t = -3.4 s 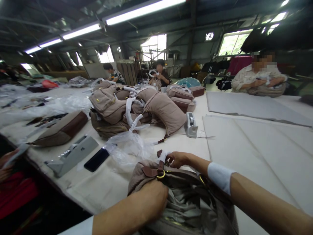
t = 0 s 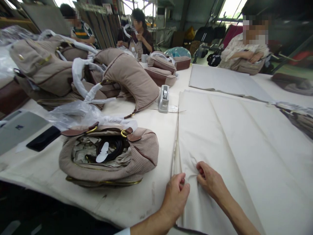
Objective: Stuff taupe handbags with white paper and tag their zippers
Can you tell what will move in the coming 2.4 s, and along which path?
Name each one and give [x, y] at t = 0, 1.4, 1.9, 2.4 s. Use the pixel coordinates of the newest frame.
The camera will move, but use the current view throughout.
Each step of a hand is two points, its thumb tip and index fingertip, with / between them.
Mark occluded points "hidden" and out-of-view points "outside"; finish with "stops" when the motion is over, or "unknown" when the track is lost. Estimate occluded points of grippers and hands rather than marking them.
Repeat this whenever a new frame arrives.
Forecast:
large white paper sheet: [242, 160] [240, 180] [276, 170] hidden
right hand: [201, 175]/[198, 171] outside [235, 202]/[218, 191] [187, 167]/[181, 163]

